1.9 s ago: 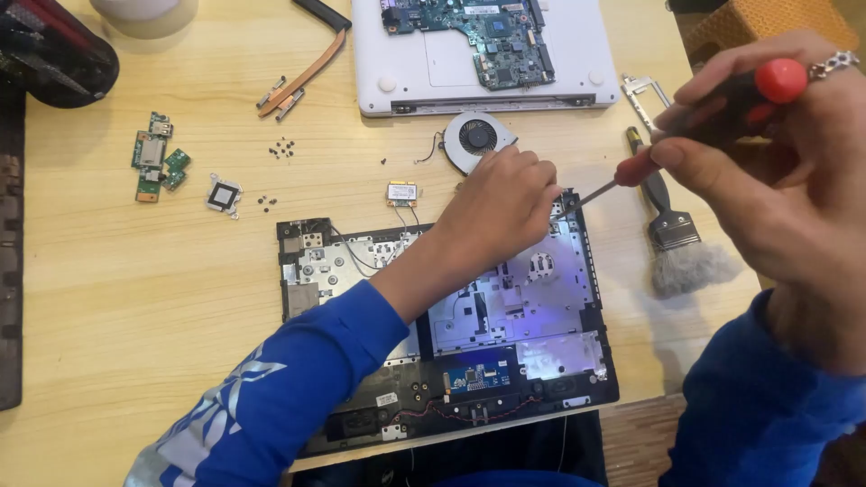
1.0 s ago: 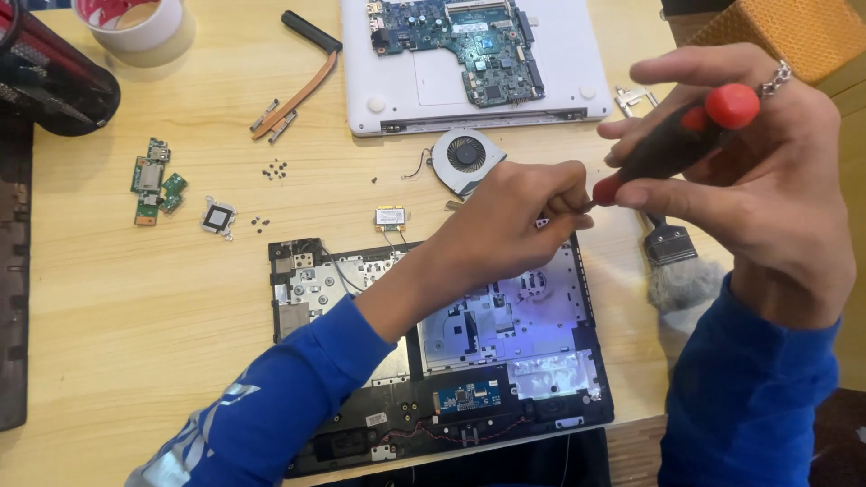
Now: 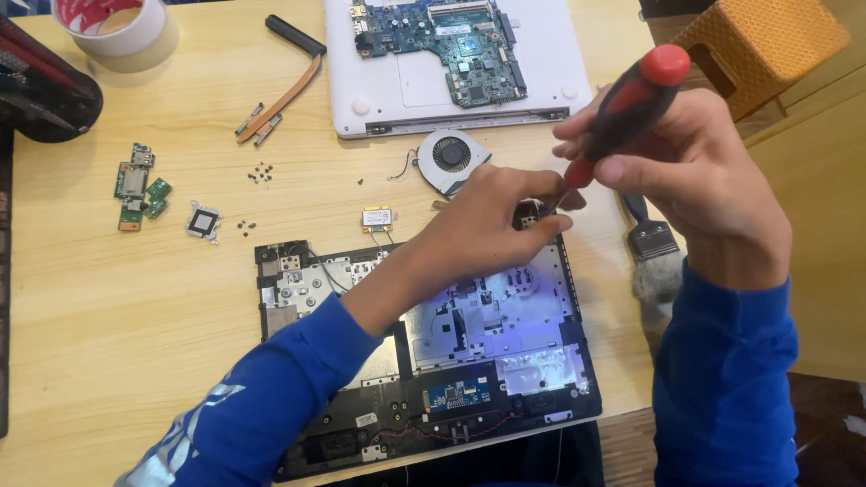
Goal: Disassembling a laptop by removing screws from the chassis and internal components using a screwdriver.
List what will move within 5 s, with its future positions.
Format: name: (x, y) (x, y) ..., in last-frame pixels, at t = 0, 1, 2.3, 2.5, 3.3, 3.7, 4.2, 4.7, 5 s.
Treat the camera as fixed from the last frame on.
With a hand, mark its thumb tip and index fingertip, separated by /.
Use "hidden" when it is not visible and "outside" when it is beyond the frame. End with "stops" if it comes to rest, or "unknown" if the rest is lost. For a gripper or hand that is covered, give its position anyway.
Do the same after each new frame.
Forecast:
red and black screwdriver: (617, 122) (622, 74) (638, 112) (639, 114) (634, 119) (642, 118) (694, 89) (656, 115) (650, 115)
left hand: (567, 217)/(581, 207) (519, 220)/(537, 213) (523, 220)/(538, 227) (523, 221)/(539, 225) (508, 219)/(540, 218) (524, 227)/(540, 221) (531, 210)/(524, 209) (497, 192)/(486, 195) (491, 189)/(488, 199)
right hand: (597, 176)/(566, 131) (587, 125)/(561, 78) (589, 167)/(586, 138) (590, 169)/(592, 140) (588, 178)/(583, 147) (595, 170)/(593, 142) (640, 124)/(650, 87) (596, 159)/(604, 123) (591, 156)/(598, 123)

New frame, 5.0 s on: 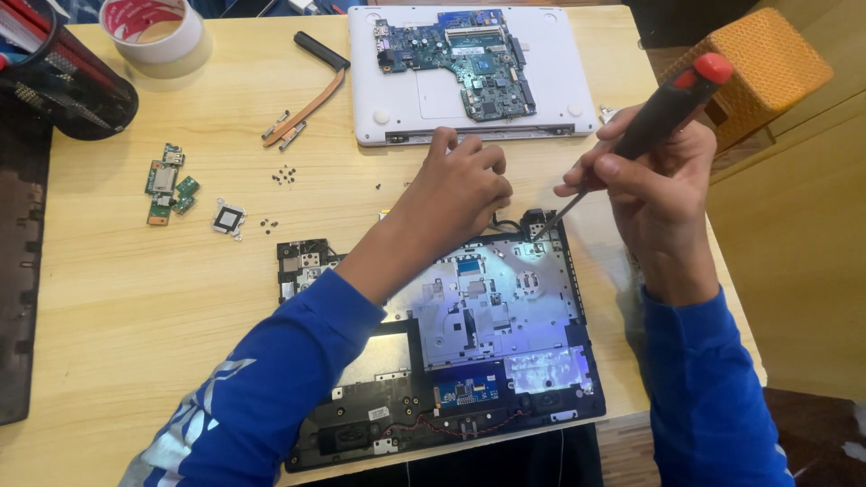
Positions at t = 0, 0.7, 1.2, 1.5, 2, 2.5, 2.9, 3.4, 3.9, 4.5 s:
red and black screwdriver: (649, 127) (652, 132) (654, 138) (646, 149) (624, 154) (620, 152) (619, 136) (619, 128) (619, 129) (707, 104)
left hand: (498, 197)/(495, 206) (549, 227)/(562, 222) (551, 225)/(560, 229) (551, 227)/(560, 230) (578, 227)/(546, 226) (581, 228)/(576, 197) (577, 224)/(576, 205) (570, 220)/(574, 209) (571, 219)/(548, 220) (547, 255)/(548, 233)
right hand: (596, 163)/(602, 134) (597, 174)/(601, 143) (596, 183)/(603, 153) (589, 193)/(593, 173) (573, 213)/(572, 171) (600, 194)/(585, 162) (607, 177)/(578, 144) (606, 170)/(578, 151) (586, 182)/(569, 149) (658, 136)/(653, 104)

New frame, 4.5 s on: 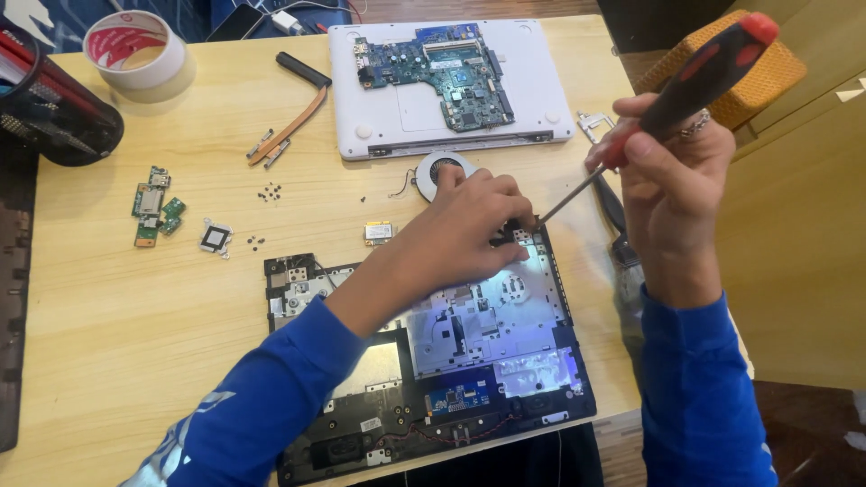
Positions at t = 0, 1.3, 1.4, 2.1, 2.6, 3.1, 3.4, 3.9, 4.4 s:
red and black screwdriver: (670, 108) (655, 107) (639, 112) (623, 120) (606, 124) (633, 114) (666, 105) (667, 104) (612, 125)
left hand: (530, 260)/(530, 237) (522, 233)/(517, 238) (520, 222)/(514, 233) (516, 250)/(523, 246) (518, 249)/(526, 254) (527, 266)/(536, 255) (505, 243)/(530, 251) (522, 213)/(512, 208) (490, 200)/(480, 196)
right hand: (626, 141)/(620, 110) (619, 133)/(608, 115) (601, 146)/(594, 124) (577, 152)/(577, 130) (563, 158)/(566, 138) (590, 148)/(588, 130) (627, 128)/(621, 116) (619, 117)/(621, 104) (574, 141)/(592, 128)

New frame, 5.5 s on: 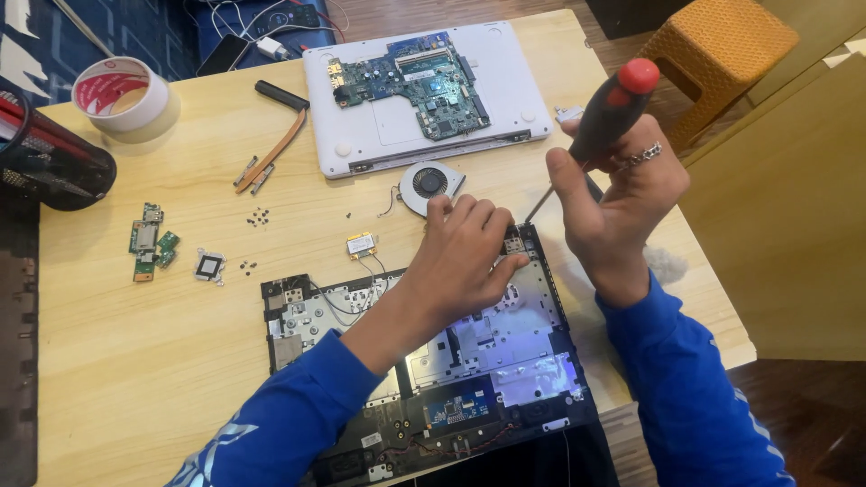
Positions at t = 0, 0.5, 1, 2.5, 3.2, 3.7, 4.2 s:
red and black screwdriver: (598, 133) (628, 92) (505, 186) (517, 164) (508, 187) (506, 196) (502, 182)
black laptop chassis with metal plate: (426, 363) (426, 363) (420, 352) (422, 350) (413, 346) (405, 345) (403, 354)
left hand: (526, 257)/(507, 226) (520, 250)/(499, 231) (513, 244)/(494, 213) (507, 238)/(500, 190) (482, 220)/(476, 209) (489, 210)/(474, 222) (481, 221)/(462, 245)
right hand: (555, 143)/(575, 123) (588, 111)/(594, 104) (500, 207)/(514, 223) (499, 210)/(503, 193) (479, 240)/(495, 196) (479, 242)/(498, 207) (484, 211)/(480, 205)

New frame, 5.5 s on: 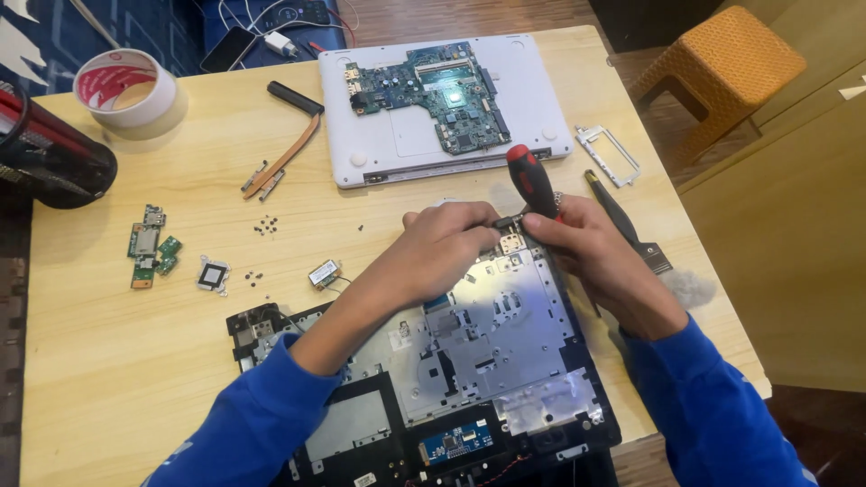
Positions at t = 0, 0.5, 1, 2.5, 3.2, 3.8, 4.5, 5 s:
red and black screwdriver: (539, 196) (537, 199) (538, 200) (549, 192) (558, 185) (541, 197) (689, 173) (650, 167)
black laptop chassis with metal plate: (419, 376) (424, 377) (430, 377) (423, 376) (420, 373) (417, 372) (433, 394) (432, 387)
left hand: (497, 230)/(503, 246) (508, 258)/(506, 221) (517, 244)/(516, 216) (543, 265)/(492, 221) (545, 275)/(518, 231) (533, 271)/(508, 234) (546, 314)/(528, 255) (533, 304)/(521, 251)
right hand: (520, 223)/(518, 238) (524, 226)/(526, 243) (530, 217)/(539, 240) (527, 221)/(515, 203) (529, 196)/(526, 205) (517, 223)/(518, 225) (694, 142)/(670, 183) (624, 145)/(628, 195)

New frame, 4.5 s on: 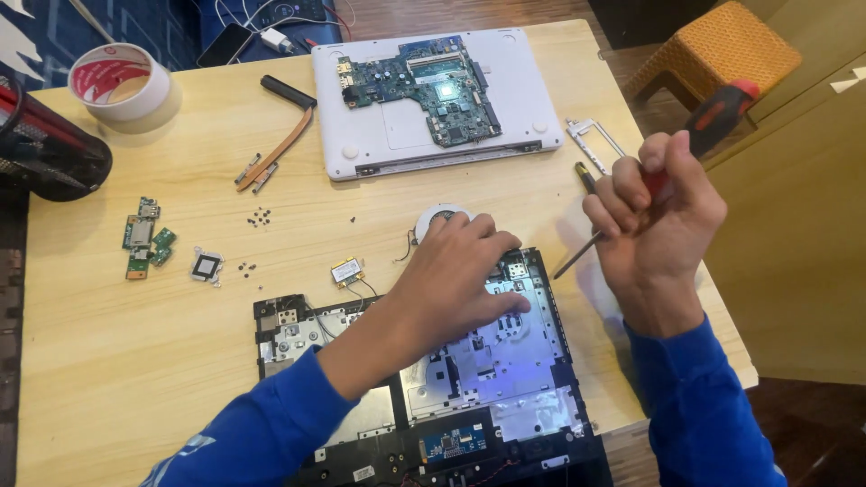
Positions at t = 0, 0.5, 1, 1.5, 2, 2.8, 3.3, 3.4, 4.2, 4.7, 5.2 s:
red and black screwdriver: (670, 165) (632, 159) (589, 163) (596, 190) (540, 124) (641, 206) (655, 165) (647, 168) (626, 172) (562, 220) (549, 248)
left hand: (532, 307)/(516, 248) (520, 297)/(509, 244) (517, 297)/(510, 249) (546, 302)/(506, 249) (529, 282)/(505, 247) (529, 279)/(509, 249) (513, 252)/(511, 243) (510, 245)/(499, 255) (524, 265)/(498, 252) (505, 262)/(503, 251) (493, 265)/(498, 252)
right hand: (674, 134)/(651, 176) (606, 137)/(610, 188) (528, 181)/(556, 208) (528, 208)/(564, 231) (496, 137)/(521, 163) (581, 205)/(600, 236) (660, 129)/(629, 176) (638, 129)/(625, 175) (621, 146)/(604, 157) (537, 240)/(540, 232) (535, 271)/(531, 238)

